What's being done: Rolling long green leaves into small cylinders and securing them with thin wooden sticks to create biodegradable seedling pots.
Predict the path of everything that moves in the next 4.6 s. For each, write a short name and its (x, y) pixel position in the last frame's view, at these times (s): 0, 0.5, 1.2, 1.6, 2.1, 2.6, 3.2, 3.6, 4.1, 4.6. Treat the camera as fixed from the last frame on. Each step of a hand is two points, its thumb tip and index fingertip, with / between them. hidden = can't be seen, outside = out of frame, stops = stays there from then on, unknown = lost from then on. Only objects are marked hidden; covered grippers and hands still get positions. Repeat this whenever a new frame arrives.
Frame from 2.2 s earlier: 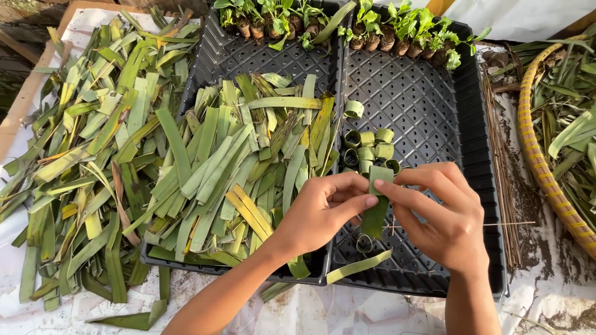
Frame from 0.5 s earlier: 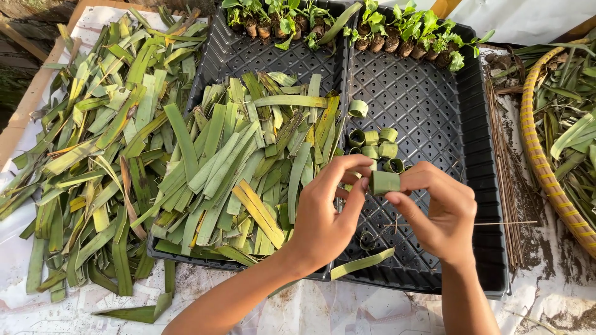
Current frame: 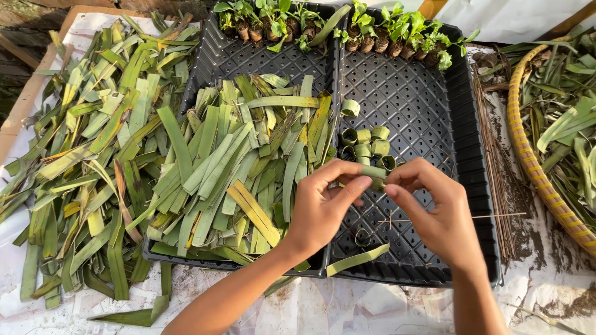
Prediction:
green leaf strip rolled into a cylinder: (373, 175) (365, 170) (376, 180) (379, 183) (376, 183) (377, 191) (368, 192) (366, 189) (370, 185) (367, 181)
thin wooden stick: (475, 217) (458, 202) (475, 244) (469, 249) (469, 248) (474, 242) (464, 251) (463, 248) (459, 253) (456, 237)
left hand: (369, 181)/(374, 172) (361, 176)/(366, 173) (370, 190)/(371, 183) (368, 197)/(371, 194) (367, 186)/(378, 179) (368, 187)/(382, 189) (362, 185)/(373, 191) (359, 182)/(371, 189) (366, 194)/(369, 181) (364, 188)/(368, 192)
right hand: (387, 183)/(387, 185) (398, 221)/(399, 219) (392, 197)/(386, 203) (391, 200)/(384, 210) (384, 203)/(385, 192) (400, 200)/(393, 199) (388, 200)/(385, 203) (382, 197)/(380, 200) (379, 195)/(376, 203) (375, 188)/(378, 197)

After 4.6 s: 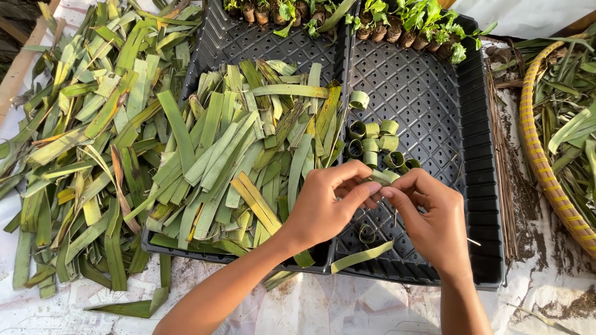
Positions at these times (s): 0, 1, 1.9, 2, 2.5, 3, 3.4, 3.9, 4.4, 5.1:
green leaf strip rolled into a cylinder: (379, 179) (377, 180) (368, 169) (368, 164) (375, 172) (377, 180) (384, 198) (375, 202) (368, 194) (363, 202)
thin wooden stick: (470, 240) (465, 238) (493, 257) (485, 235) (461, 249) (384, 233) (384, 233) (384, 233) (384, 233) hidden
yellow leaf strip: (256, 203) (256, 203) (256, 203) (256, 203) (256, 203) (256, 203) (256, 203) (256, 203) (256, 203) (248, 212)
left hand: (376, 186)/(380, 190) (375, 187)/(380, 194) (368, 178)/(371, 181) (367, 173)/(367, 181) (370, 179)/(380, 180) (372, 177)/(377, 181) (379, 194)/(379, 199) (366, 200)/(367, 199) (324, 181)/(330, 185) (212, 199)/(220, 181)
right hand: (386, 186)/(388, 195) (385, 189)/(386, 197) (415, 191)/(410, 200) (403, 200)/(402, 205) (387, 220)/(387, 230) (385, 215)/(381, 204) (391, 200)/(390, 206) (388, 203)/(386, 216) (379, 200)/(374, 199) (258, 192)/(258, 194)

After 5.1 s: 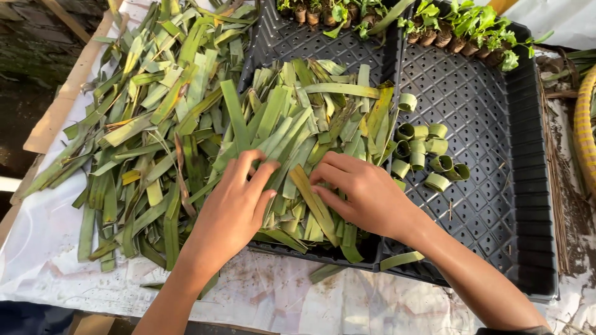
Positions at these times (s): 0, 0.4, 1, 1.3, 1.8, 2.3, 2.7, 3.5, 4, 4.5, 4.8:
green leaf strip rolled into a cylinder: (287, 154) (287, 154) (288, 153) (287, 159) (291, 166) (265, 177) (315, 181) (382, 170) (433, 190) (430, 210) (444, 210)
narrow pale green leaf strip: (287, 137) (287, 137) (298, 145) (299, 155) (292, 161) (270, 153) (301, 160) (309, 115) stops
yellow leaf strip: (313, 202) (326, 210) stops
left hand: (269, 189)/(277, 172) (265, 184)/(268, 169) (254, 180)/(258, 160) (242, 173)/(245, 155) (260, 170)/(272, 152) (209, 188)/(219, 172) (243, 192)/(249, 174) (305, 179)/(311, 164) (375, 188)/(388, 176) (396, 212)/(398, 195) (414, 213)/(413, 217)
right hand: (317, 185)/(316, 187) (285, 175)/(281, 168) (297, 186)/(298, 187) (312, 191)/(311, 193) (317, 166)/(311, 145) (315, 170)/(315, 141) (310, 154)/(299, 128) (426, 166)/(397, 149) (453, 195)/(449, 186) (431, 210)/(426, 212) (422, 219)/(422, 215)

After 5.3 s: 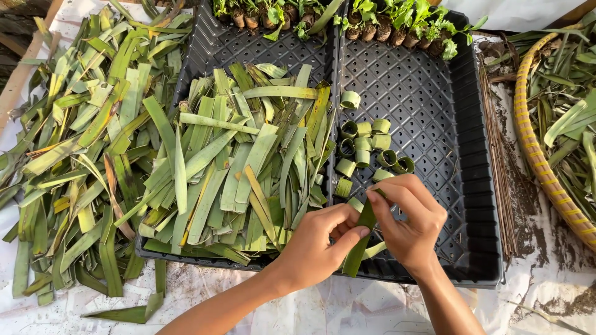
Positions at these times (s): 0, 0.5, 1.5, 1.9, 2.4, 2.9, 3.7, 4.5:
green leaf strip rolled into a cylinder: (362, 231) (356, 235) (353, 217) (351, 208) (350, 202) (348, 201) (349, 206) (364, 196)
left hand: (368, 230)/(356, 238) (367, 220)/(375, 219) (342, 195)/(360, 184) (343, 195)/(360, 182) (348, 204)/(361, 177) (341, 199)/(356, 175) (344, 205)/(362, 180) (356, 210)/(360, 202)
right hand: (373, 190)/(373, 192) (378, 211)/(368, 209) (359, 215)/(355, 201) (357, 217)/(350, 206) (358, 213)/(359, 201) (354, 210)/(355, 210) (351, 218)/(356, 215) (367, 201)/(367, 210)

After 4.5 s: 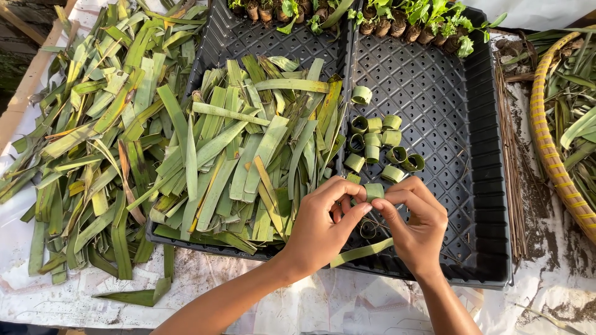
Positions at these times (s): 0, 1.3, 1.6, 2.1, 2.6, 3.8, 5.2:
thin wooden stick: (377, 223) (377, 223) (377, 223) hidden hidden hidden (425, 203)
green leaf strip rolled into a cylinder: (373, 192) (379, 196) (380, 199) (380, 200) (374, 188) (359, 177) (374, 168)
left hand: (366, 205)/(370, 198) (374, 200)/(377, 199) (377, 206)/(377, 205) (373, 202)/(376, 198) (372, 194)/(376, 191) (355, 182)/(359, 180) (371, 175)/(374, 170)
right hand: (376, 196)/(376, 206) (389, 194)/(386, 200) (385, 189)/(387, 196) (375, 193)/(374, 209) (389, 193)/(372, 197) (380, 221)/(373, 220) (442, 188)/(423, 170)

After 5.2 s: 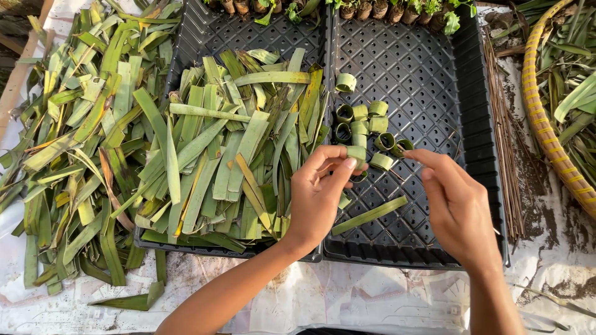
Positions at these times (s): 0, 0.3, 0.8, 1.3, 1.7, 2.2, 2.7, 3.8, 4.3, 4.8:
thin wooden stick: (410, 189) (481, 226) (483, 240) (469, 246) (465, 237) (484, 232) (482, 238) (475, 245) (473, 234) (469, 230)
green leaf strip rolled into a cylinder: (356, 156) (382, 160) (381, 160) (383, 168) (381, 162) (382, 176) (380, 183) (377, 180) stops
left hand: (353, 164)/(356, 158) (377, 170)/(377, 167) (376, 172)/(377, 167) (373, 180)/(377, 175) (371, 173)/(375, 165) (376, 175)/(382, 181) (373, 178)/(385, 183) (371, 176)/(377, 184) (372, 181)/(381, 172) (377, 185)/(379, 183)
right hand: (427, 172)/(408, 155) (409, 183)/(396, 181) (408, 178)/(394, 179) (401, 182)/(387, 192) (394, 182)/(384, 189) (400, 189)/(397, 188) (409, 190)/(395, 192) (394, 193)/(392, 193) (395, 183)/(389, 185) (389, 184)/(385, 187)

